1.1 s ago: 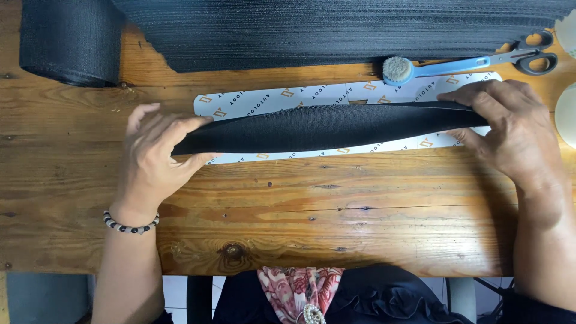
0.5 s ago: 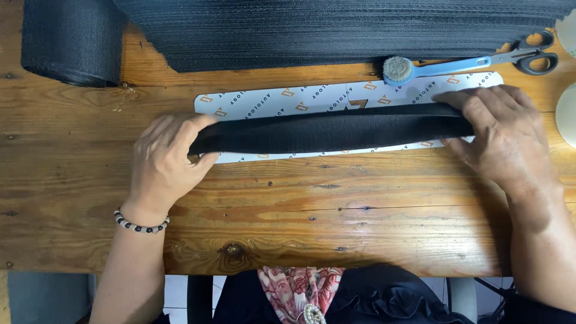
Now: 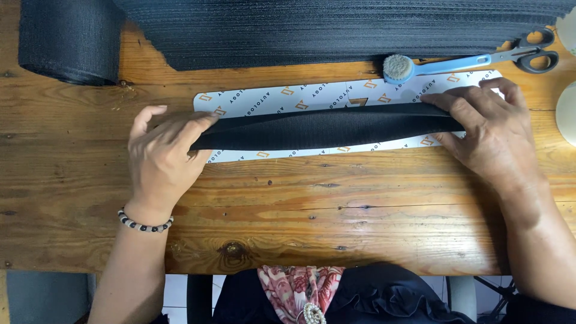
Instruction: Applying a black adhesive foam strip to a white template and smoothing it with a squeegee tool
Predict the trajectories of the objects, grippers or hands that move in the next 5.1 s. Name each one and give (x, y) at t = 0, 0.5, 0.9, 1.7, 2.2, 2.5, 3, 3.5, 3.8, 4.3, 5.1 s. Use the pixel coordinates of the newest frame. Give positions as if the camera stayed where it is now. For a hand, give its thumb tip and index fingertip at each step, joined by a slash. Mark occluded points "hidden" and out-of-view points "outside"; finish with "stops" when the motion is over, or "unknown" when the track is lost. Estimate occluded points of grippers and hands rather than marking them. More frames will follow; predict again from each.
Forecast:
black foam strip: (329, 128) (329, 130) (327, 127) (325, 125) (328, 120) (327, 121) (326, 121) (329, 117) (326, 109) (327, 114) (332, 114)
left hand: (200, 138)/(213, 120) (216, 155)/(218, 110) (232, 147)/(217, 113) (229, 136)/(224, 120) (231, 135)/(220, 111) (231, 134)/(222, 115) (219, 134)/(219, 119) (223, 139)/(210, 115) (220, 136)/(209, 100) (218, 131)/(214, 113) (231, 147)/(215, 104)
right hand: (432, 128)/(429, 94) (415, 150)/(425, 91) (412, 151)/(421, 93) (417, 126)/(425, 105) (417, 129)/(423, 92) (421, 127)/(420, 100) (422, 120)/(416, 100) (418, 129)/(427, 81) (418, 126)/(424, 82) (423, 118)/(426, 91) (437, 122)/(447, 81)

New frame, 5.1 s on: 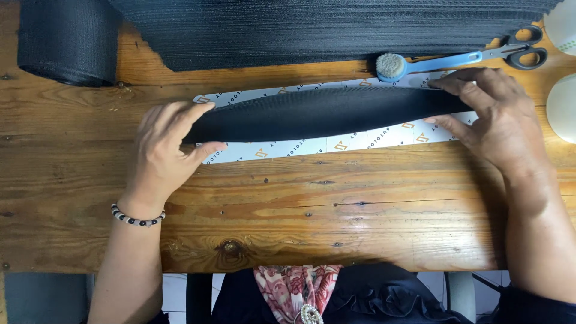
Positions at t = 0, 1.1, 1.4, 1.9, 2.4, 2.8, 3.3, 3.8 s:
black foam strip: (326, 112) (326, 132) (326, 132) (329, 131) (334, 130) (336, 124) (333, 120) (329, 120)
left hand: (226, 146)/(211, 104) (180, 143)/(168, 98) (221, 188)/(214, 113) (230, 193)/(241, 128) (232, 182)/(235, 142) (230, 165)/(239, 149) (226, 157)/(221, 114) (224, 145)/(214, 135)
right hand: (429, 119)/(437, 79) (474, 114)/(484, 57) (440, 162)/(439, 89) (420, 164)/(417, 88) (431, 145)/(429, 114) (440, 121)/(443, 108) (440, 117)/(443, 106) (434, 116)/(440, 110)

